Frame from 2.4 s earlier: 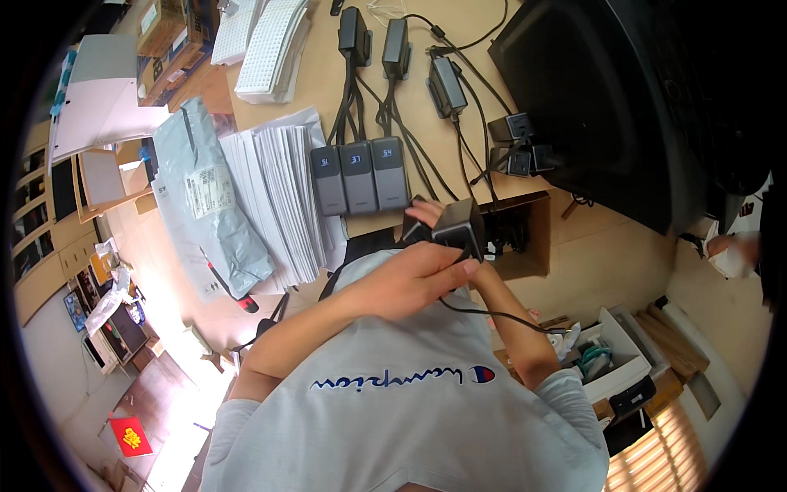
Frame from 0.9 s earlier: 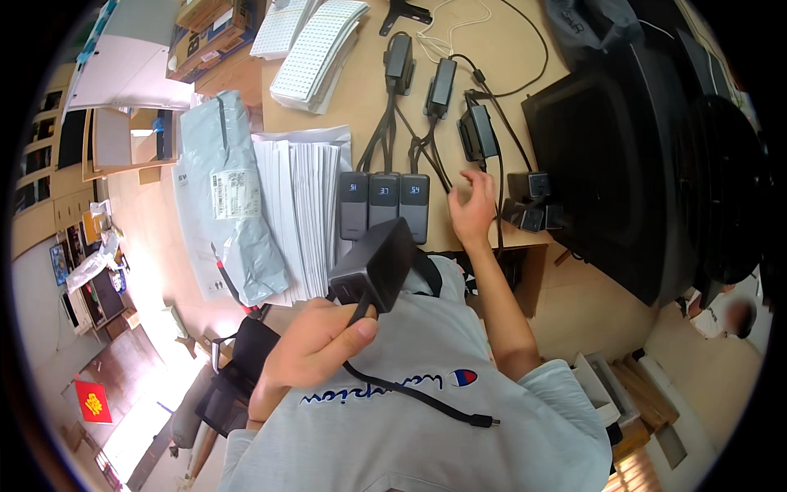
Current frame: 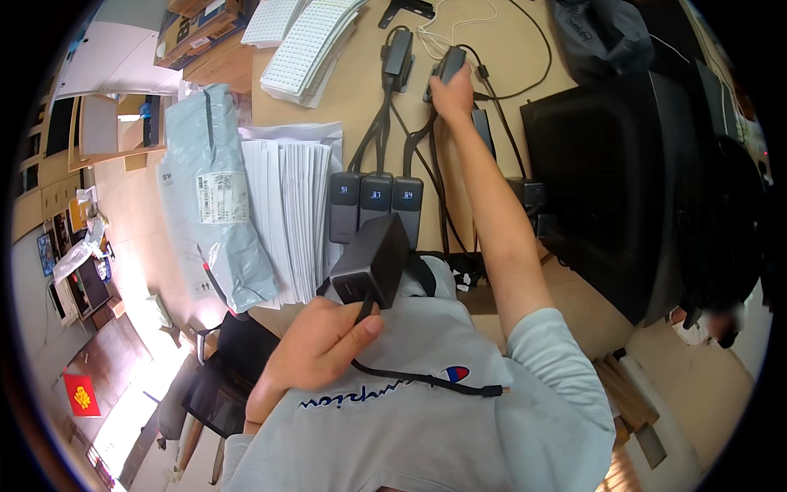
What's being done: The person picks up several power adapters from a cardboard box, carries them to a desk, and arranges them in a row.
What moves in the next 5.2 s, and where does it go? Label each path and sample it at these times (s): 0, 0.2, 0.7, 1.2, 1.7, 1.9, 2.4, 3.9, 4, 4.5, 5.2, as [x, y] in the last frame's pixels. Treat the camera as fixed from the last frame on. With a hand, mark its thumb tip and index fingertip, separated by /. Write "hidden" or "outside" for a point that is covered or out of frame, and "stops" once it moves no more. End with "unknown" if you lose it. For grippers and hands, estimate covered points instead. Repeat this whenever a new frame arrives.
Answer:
gray power bank with short cable: [371, 261] [379, 272] [388, 263] [392, 276] [444, 252] [466, 233] [488, 199] [480, 189] stops
gray power bank with short cable: hidden hidden hidden hidden hidden hidden [478, 234] [431, 218] stops
gray charging hub in a stand: [484, 130] [484, 130] [484, 130] [491, 141] [510, 145] stops
left hand: [378, 321]/[353, 344] [383, 326]/[355, 348] [384, 320]/[361, 339] [388, 326]/[362, 346] [457, 288]/[423, 310] [490, 254]/[460, 274] [497, 262]/[463, 275] [429, 175]/[427, 156] [428, 174]/[427, 156] [415, 189]/[415, 179] [406, 205]/[405, 194]
right hand: [431, 79]/[465, 64] [433, 71]/[464, 56] [416, 85]/[445, 60] [494, 142]/[500, 116] [475, 251]/[475, 186] [450, 246]/[465, 202] [457, 207]/[470, 195] [431, 198]/[436, 182] [433, 202]/[436, 184] [447, 225]/[451, 201] [441, 223]/[449, 198]

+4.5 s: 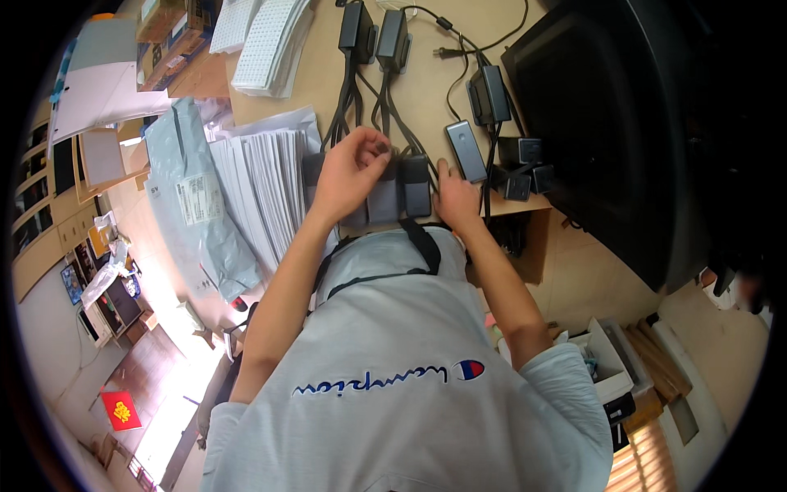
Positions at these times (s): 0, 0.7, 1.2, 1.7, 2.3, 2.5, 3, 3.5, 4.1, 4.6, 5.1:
gray power bank with short cable: [466, 150] [466, 150] [466, 150] [466, 150] [466, 150] [466, 150] [466, 150] [466, 150] [440, 146] [415, 190] [416, 187]
left hand: [385, 158]/[383, 148] [376, 176]/[373, 164] [378, 176]/[377, 164] [397, 116]/[396, 106] [356, 48]/[385, 28] [359, 59]/[382, 37] [362, 65]/[382, 42] [360, 55]/[384, 42] [386, 98]/[405, 72] [362, 122]/[378, 98] [346, 79]/[367, 54]
right hand: [442, 192]/[442, 166] [435, 191]/[438, 163] [441, 188]/[446, 167] [411, 140]/[415, 122] [381, 82]/[377, 86] [380, 81]/[375, 86] [382, 77]/[375, 83] [393, 77]/[393, 83] [438, 157]/[461, 124] [419, 193]/[433, 162] [407, 82]/[406, 86]

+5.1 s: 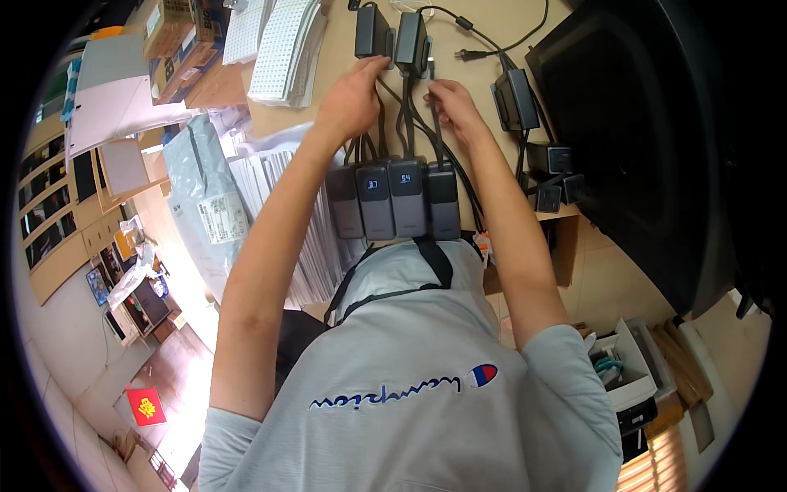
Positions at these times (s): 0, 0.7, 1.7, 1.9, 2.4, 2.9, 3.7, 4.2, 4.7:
gray power bank: [547, 197] [547, 197] [547, 197] [547, 197] [548, 197] [542, 214] [354, 226] [385, 261] [452, 241]
left hand: [368, 87]/[388, 60] [368, 76]/[392, 50] [369, 87]/[405, 60] [372, 86]/[405, 59] [444, 208]/[464, 186] [451, 226]/[462, 213] [357, 203]/[378, 213] [397, 247]/[400, 247] [464, 224]/[474, 230]
right hand: [432, 87]/[432, 90] [412, 78]/[407, 85] [406, 77]/[408, 89] [407, 76]/[409, 84] [543, 210]/[554, 186] [541, 229]/[560, 202] [477, 239]/[486, 232] [473, 249]/[475, 251] [466, 258]/[468, 247]

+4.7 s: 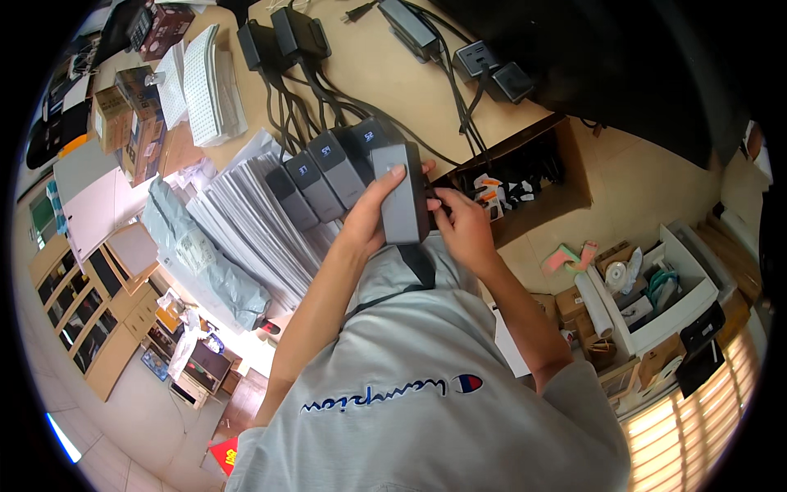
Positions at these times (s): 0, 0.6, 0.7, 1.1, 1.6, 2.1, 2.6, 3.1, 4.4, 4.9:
gray power bank: [401, 193] [406, 207] [410, 208] [370, 210] [348, 207] [384, 209] [351, 290] [341, 333] [329, 321] [338, 301]
left hand: [400, 170]/[425, 173] [416, 195]/[417, 186] [418, 198]/[413, 188] [373, 192]/[383, 179] [338, 186]/[366, 174] [394, 212]/[387, 181] [339, 267]/[377, 273] [338, 347]/[363, 310] [341, 323]/[310, 299] [349, 308]/[323, 274]
right hand: [436, 207]/[435, 195] [425, 204]/[424, 200] [424, 203]/[424, 200] [474, 148]/[471, 150] [448, 191]/[454, 189] [492, 230]/[487, 240] [496, 211]/[481, 215] [462, 236]/[473, 217] [341, 339]/[352, 336] [350, 323]/[360, 322]

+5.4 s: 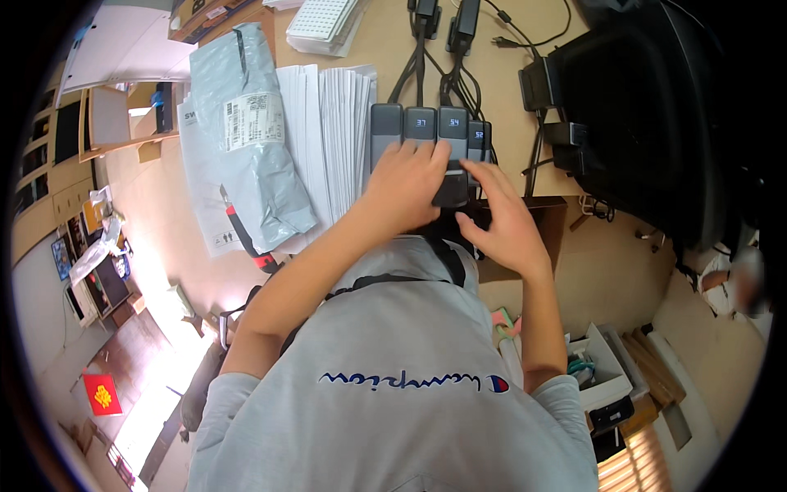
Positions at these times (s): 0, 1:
gray power bank: [445, 187] [423, 160]
left hand: [426, 202]/[441, 159] [398, 177]/[419, 128]
right hand: [464, 212]/[469, 167] [512, 173]/[508, 168]

